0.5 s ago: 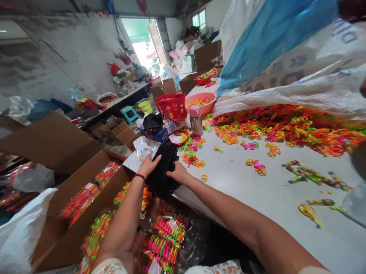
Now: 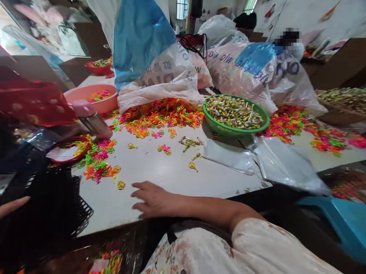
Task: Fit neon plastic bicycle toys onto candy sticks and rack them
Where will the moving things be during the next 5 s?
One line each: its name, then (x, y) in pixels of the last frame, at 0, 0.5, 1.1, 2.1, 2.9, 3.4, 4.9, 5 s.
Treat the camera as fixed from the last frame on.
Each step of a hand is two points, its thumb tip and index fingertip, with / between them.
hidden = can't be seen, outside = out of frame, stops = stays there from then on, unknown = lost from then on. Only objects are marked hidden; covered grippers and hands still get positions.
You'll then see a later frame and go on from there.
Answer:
black plastic rack: hidden hidden (146, 187) (151, 184) (151, 184) (151, 184) (144, 182) (132, 181)
candy stick: hidden hidden (190, 160) (182, 177) (180, 174) (179, 176) hidden (202, 152)
right hand: (132, 208)/(131, 198) (195, 157)/(192, 158) (189, 161)/(189, 158) (179, 179)/(175, 178) stops

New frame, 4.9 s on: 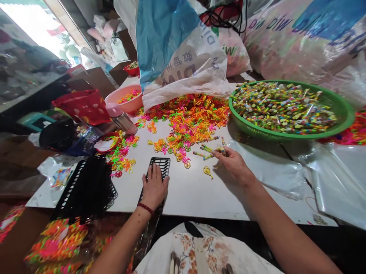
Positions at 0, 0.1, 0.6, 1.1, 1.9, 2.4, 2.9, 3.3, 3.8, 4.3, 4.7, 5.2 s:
black plastic rack: (157, 179) (147, 176) (142, 178) stops
pink and yellow bicycle toy: hidden hidden hidden hidden (188, 179) (193, 183) (187, 184) (186, 191) (189, 191) (191, 186) (191, 183) (191, 183)
candy stick: hidden (217, 160) (217, 187) (212, 190) (210, 191) (208, 191) (201, 193) (201, 189) (202, 192) (202, 193) (203, 184) hidden
left hand: (166, 178)/(162, 167) (160, 171)/(155, 161) (180, 154)/(182, 154) (189, 162)/(192, 157) (189, 175)/(191, 171) (190, 185)/(190, 183) (188, 180)/(182, 174) (188, 180)/(186, 185) (189, 179)/(187, 186) (190, 177)/(187, 180) (182, 154)/(179, 154) (170, 165)/(168, 164)

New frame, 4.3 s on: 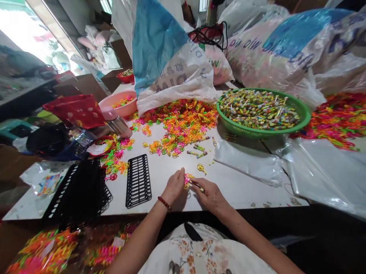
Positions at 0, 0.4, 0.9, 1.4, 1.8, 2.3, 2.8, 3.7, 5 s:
candy stick: (198, 186) (198, 179) hidden hidden hidden hidden hidden hidden hidden
pink and green bicycle toy: hidden hidden (167, 164) (163, 165) (162, 173) (170, 174) (175, 173) (176, 176) (187, 172)
candy stick: hidden hidden hidden (169, 167) (178, 170) (181, 172) (183, 175) (185, 177) hidden
left hand: (186, 173)/(183, 176) (178, 153)/(175, 153) (166, 163)/(165, 163) (159, 159)/(163, 164) (160, 161)/(161, 168) (168, 164)/(168, 171) (171, 166)/(171, 174) (174, 168)/(173, 176) unknown
right hand: (194, 187)/(189, 180) (201, 182)/(198, 177) (183, 170)/(182, 168) (167, 169)/(162, 165) (172, 172)/(170, 167) (174, 174)/(174, 173) (175, 173)/(176, 175) (177, 180)/(176, 182) (191, 161)/(193, 162)

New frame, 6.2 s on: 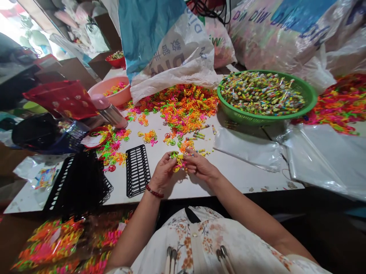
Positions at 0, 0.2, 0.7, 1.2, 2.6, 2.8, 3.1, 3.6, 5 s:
green and yellow bicycle toy: (178, 159) (179, 160) (182, 161) (175, 161) (179, 168) (180, 169) (181, 173) (181, 173) hidden
candy stick: (191, 153) (193, 152) (190, 158) (188, 164) (191, 170) (192, 169) (191, 172) (192, 172) hidden
left hand: (178, 159)/(177, 154) (179, 160)/(177, 157) (179, 163)/(179, 156) (180, 162)/(173, 159) (178, 164)/(171, 160) (179, 163)/(175, 162) (180, 161)/(178, 166) unknown
right hand: (184, 156)/(184, 151) (186, 155)/(189, 153) (190, 154)/(192, 157) (183, 165)/(184, 161) (185, 170)/(183, 168) (186, 169)/(186, 168) (186, 172)/(186, 170) (186, 174)/(185, 173) (196, 139)/(194, 135)

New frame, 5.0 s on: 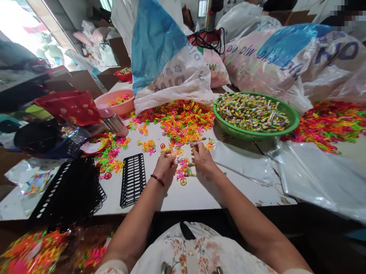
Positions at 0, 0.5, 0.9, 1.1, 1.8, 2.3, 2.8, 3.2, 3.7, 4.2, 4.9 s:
orange and pink bicycle toy: (174, 153) (178, 166) (174, 170) (176, 174) (179, 179) (180, 180) (179, 179) (182, 176) (182, 176) (182, 176) hidden
candy stick: (195, 147) (189, 169) (185, 173) (187, 173) (189, 175) (189, 177) (185, 186) (190, 175) (190, 175) hidden hidden
multicolored neon bicycle toy: hidden hidden hidden hidden hidden hidden hidden hidden hidden (168, 158) (173, 174)
candy stick: hidden hidden hidden hidden hidden hidden hidden hidden hidden (184, 160) (187, 168)
left hand: (177, 156)/(172, 154) (177, 164)/(173, 157) (173, 166)/(171, 166) (172, 168)/(172, 169) (180, 173)/(176, 168) (179, 173)/(176, 170) (179, 175)/(176, 171) (176, 158)/(176, 158) (179, 149)/(176, 150) (166, 158)/(163, 159) (174, 174)/(173, 171)
right hand: (193, 151)/(191, 147) (182, 169)/(187, 173) (181, 175)/(178, 171) (182, 174)/(180, 175) (184, 176)/(179, 177) (183, 177)/(181, 181) (181, 184)/(182, 192) (204, 157)/(203, 157) (194, 148)/(193, 147) (176, 161)/(182, 165) (177, 169)/(175, 166)

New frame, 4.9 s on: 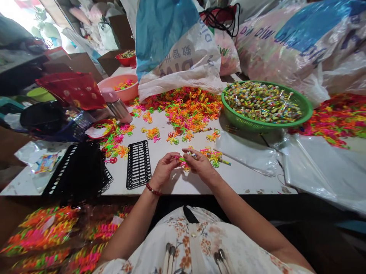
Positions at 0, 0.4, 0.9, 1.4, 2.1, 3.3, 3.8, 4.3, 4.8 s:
multicolored neon bicycle toy: (180, 160) (180, 159) (176, 163) (181, 163) (183, 161) (187, 163) hidden hidden hidden
candy stick: (193, 155) (186, 162) (189, 164) (191, 163) (190, 167) hidden hidden hidden hidden
candy stick: hidden hidden hidden hidden hidden (193, 156) (197, 160) (197, 164) (192, 167)
left hand: (180, 160)/(179, 157) (178, 152)/(179, 153) (176, 152)/(174, 159) (179, 152)/(179, 159) (179, 155)/(179, 160) unknown
right hand: (184, 155)/(181, 152) (179, 164)/(176, 160) (184, 164)/(182, 162) (185, 164)/(184, 166) (184, 168)/(182, 169) (189, 157)/(187, 153) (191, 159)/(191, 159) (189, 164)/(187, 163) (189, 165)/(187, 169)

